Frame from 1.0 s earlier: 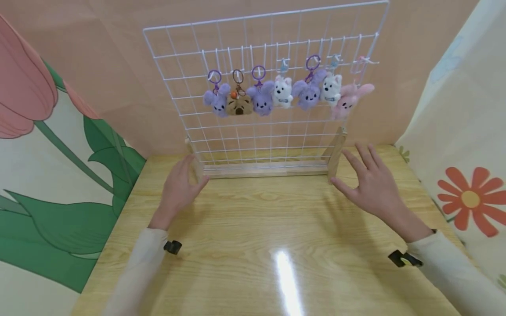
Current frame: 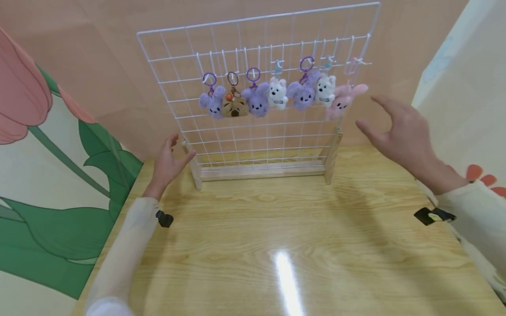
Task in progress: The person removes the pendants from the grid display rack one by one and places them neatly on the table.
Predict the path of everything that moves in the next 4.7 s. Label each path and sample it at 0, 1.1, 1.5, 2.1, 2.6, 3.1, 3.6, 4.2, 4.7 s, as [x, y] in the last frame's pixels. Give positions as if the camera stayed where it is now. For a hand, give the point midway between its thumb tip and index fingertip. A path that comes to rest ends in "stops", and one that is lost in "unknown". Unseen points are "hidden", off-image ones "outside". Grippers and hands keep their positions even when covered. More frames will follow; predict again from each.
pink plush bunny pendant: [341, 103] [341, 103] [341, 103] [340, 103] [343, 101] [352, 102] [356, 106] [359, 129] [362, 150]
right hand: [376, 109] [373, 76] [369, 72] [366, 68] [369, 64] [379, 63] [385, 62] [387, 93] [389, 122]

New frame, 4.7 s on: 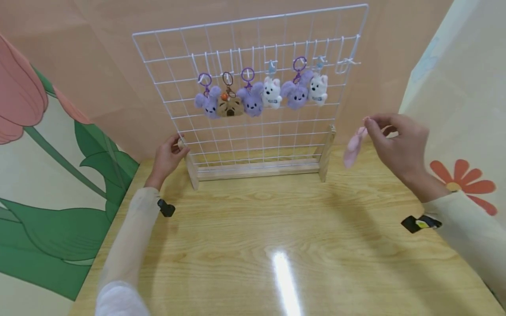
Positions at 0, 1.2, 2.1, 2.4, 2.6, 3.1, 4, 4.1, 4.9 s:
pink plush bunny pendant: [353, 147] [357, 198] [348, 211] [343, 209] [340, 208] [335, 209] [329, 209] stops
right hand: [379, 120] [380, 180] [369, 193] [360, 190] [354, 188] [346, 185] [335, 192] [335, 193] [340, 168]

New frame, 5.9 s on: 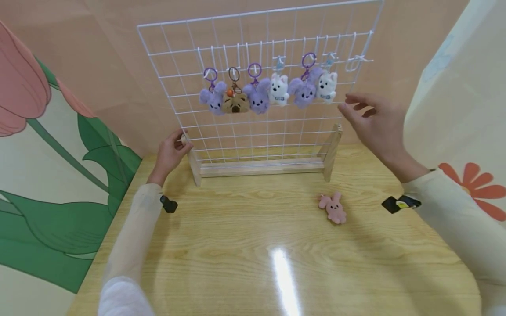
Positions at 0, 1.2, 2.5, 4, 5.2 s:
white plush dog pendant: [327, 87] [327, 87] [329, 87] [316, 148] [314, 199]
right hand: [352, 101] [338, 64] [345, 62] [333, 132] [328, 188]

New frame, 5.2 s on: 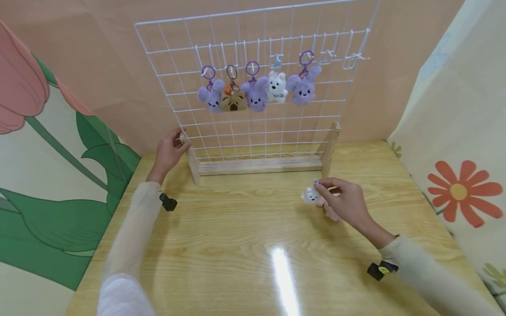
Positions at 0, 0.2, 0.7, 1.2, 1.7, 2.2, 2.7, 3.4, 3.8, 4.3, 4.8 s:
white plush dog pendant: [311, 197] [312, 205] [314, 216] [312, 215] [311, 210] [310, 208] stops
right hand: [326, 186] [326, 195] [330, 207] [325, 206] [321, 197] [318, 195] [317, 195] [322, 165] [324, 141] [326, 110] [328, 77]

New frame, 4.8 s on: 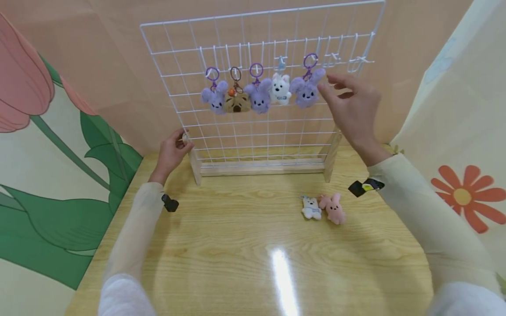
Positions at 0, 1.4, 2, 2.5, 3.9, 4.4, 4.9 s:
purple plush bunny pendant: [307, 93] [305, 93] [305, 93] [308, 95] [296, 142] [294, 161] [293, 179]
right hand: [332, 79] [323, 61] [326, 63] [327, 64] [316, 118] [314, 141] [312, 163]

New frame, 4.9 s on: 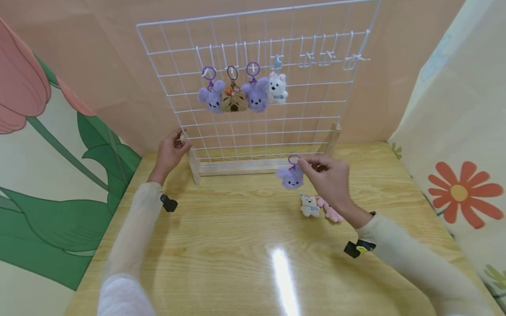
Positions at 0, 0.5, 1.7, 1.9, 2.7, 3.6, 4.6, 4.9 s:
purple plush bunny pendant: [291, 177] [289, 191] [290, 217] [289, 216] [288, 210] stops
right hand: [309, 162] [307, 177] [307, 205] [306, 202] [301, 193] [299, 197] [300, 170] [300, 150]

